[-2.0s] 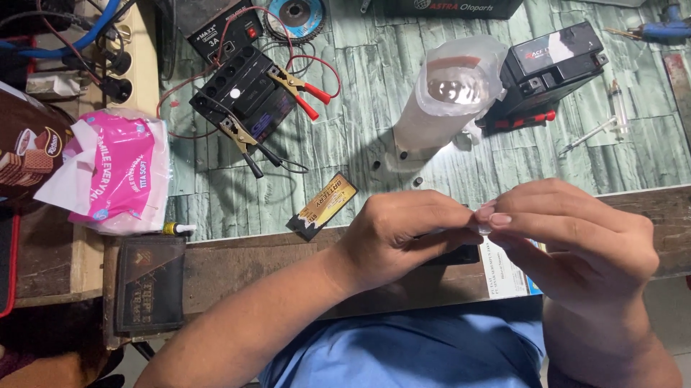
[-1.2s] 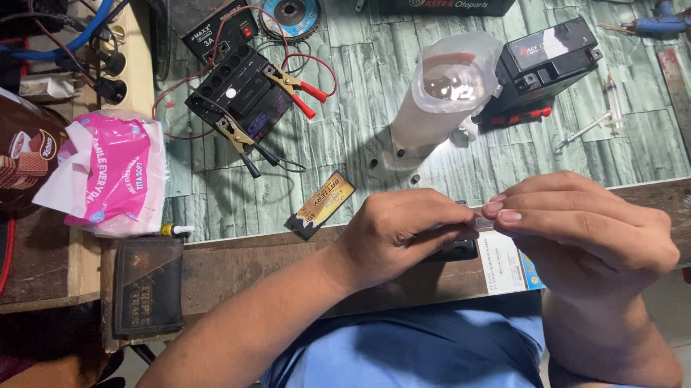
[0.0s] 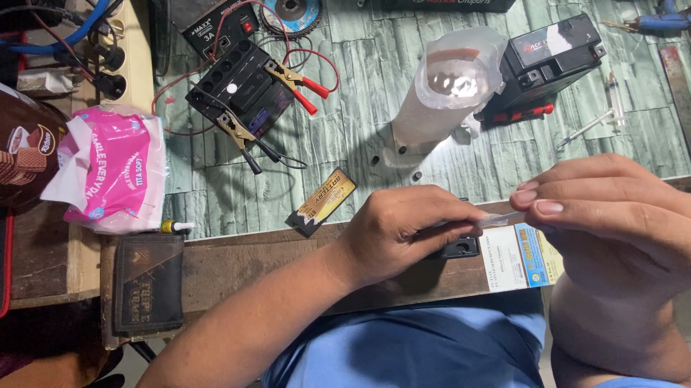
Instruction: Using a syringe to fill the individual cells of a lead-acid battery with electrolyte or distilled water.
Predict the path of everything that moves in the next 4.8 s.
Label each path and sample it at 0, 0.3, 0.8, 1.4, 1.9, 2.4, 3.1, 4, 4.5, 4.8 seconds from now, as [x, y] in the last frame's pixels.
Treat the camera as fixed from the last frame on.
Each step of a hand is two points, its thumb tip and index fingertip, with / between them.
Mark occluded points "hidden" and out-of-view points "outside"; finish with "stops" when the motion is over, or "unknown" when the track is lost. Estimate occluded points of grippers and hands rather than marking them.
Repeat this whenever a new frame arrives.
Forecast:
thin clear syringe with white plunger: [496, 220] [496, 220] [501, 220] [501, 219] [504, 214] [598, 155] [583, 7] [553, 39] [537, 49] [561, 42]
left hand: [469, 233]/[482, 218] [470, 235]/[482, 218] [471, 237]/[482, 219] [471, 235]/[482, 218] [467, 234]/[476, 215] [450, 223]/[437, 168] [437, 214]/[433, 169] [438, 211]/[435, 166] stops
right hand: [522, 203]/[537, 210] [533, 208]/[549, 210] [561, 202]/[585, 211] [588, 208]/[598, 210] [486, 236]/[598, 183] [626, 158]/[633, 130] outside [560, 22]/[631, 11] [556, 19]/[601, 31] [590, 15]/[647, 14]

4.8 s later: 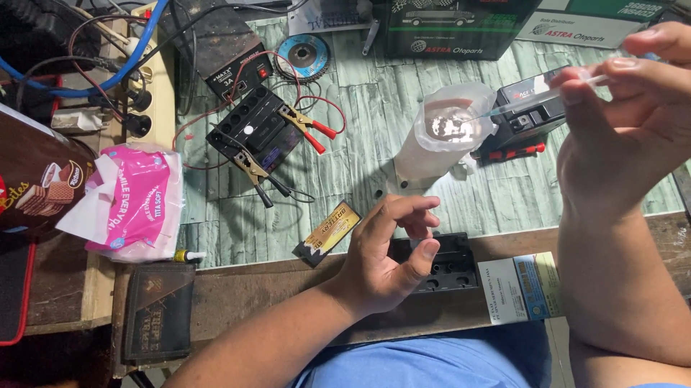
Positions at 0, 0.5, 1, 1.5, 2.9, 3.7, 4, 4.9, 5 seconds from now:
thin clear syringe with white plunger: [542, 97] [561, 250] [448, 269] [423, 266] [424, 260] [431, 260] stops
left hand: [433, 243]/[433, 206] [372, 210]/[410, 199] [372, 205]/[409, 205] [396, 221]/[420, 226] [410, 269]/[423, 256] [414, 272]/[422, 260] stops
right hand: [565, 75]/[613, 78] [605, 255]/[651, 250] [469, 277]/[489, 266] [441, 277]/[447, 263] [438, 268]/[438, 255] [453, 264]/[455, 253] [456, 261]/[464, 250] [455, 259]/[484, 254] [453, 255]/[488, 255]

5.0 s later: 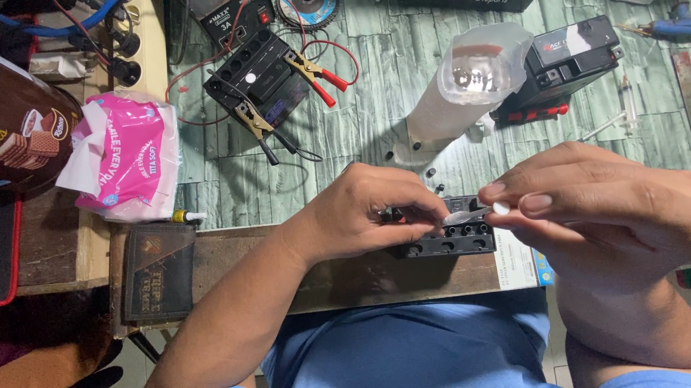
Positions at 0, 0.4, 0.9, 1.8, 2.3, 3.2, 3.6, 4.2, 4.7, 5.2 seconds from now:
thin clear syringe with white plunger: [463, 217] [463, 217] [464, 216] [467, 216] [466, 217] [468, 215] [475, 211] [490, 208] [619, 85] [608, 40]
left hand: [438, 231]/[446, 221] [437, 228]/[445, 221] [438, 233]/[446, 221] [439, 234]/[446, 222] [438, 234]/[446, 224] [441, 233]/[446, 223] [448, 233]/[454, 213] [420, 192]/[424, 185] [384, 152]/[407, 167] [390, 150]/[408, 172]
right hand: [484, 212]/[526, 210] [490, 213]/[527, 212] [493, 213]/[540, 208] [503, 206]/[556, 212] [500, 213]/[562, 203] [512, 204]/[546, 204] [454, 245]/[549, 169] [573, 186]/[512, 203] [647, 107]/[675, 72] [653, 23]/[645, 17]

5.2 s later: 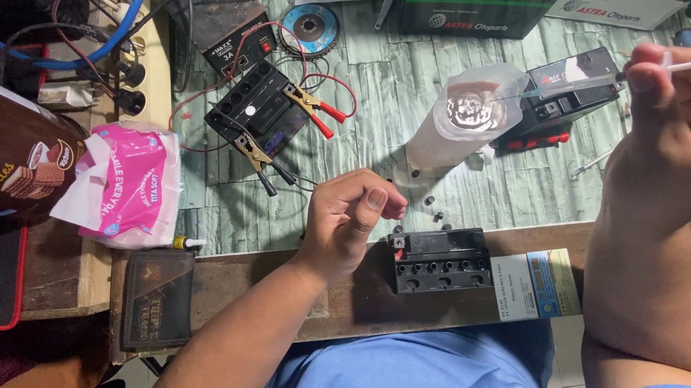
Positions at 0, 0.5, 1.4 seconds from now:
thin clear syringe with white plunger: [605, 80] [604, 84] [586, 175]
right hand: [650, 67]/[642, 58] [650, 69]/[650, 81] [669, 180]/[645, 184]

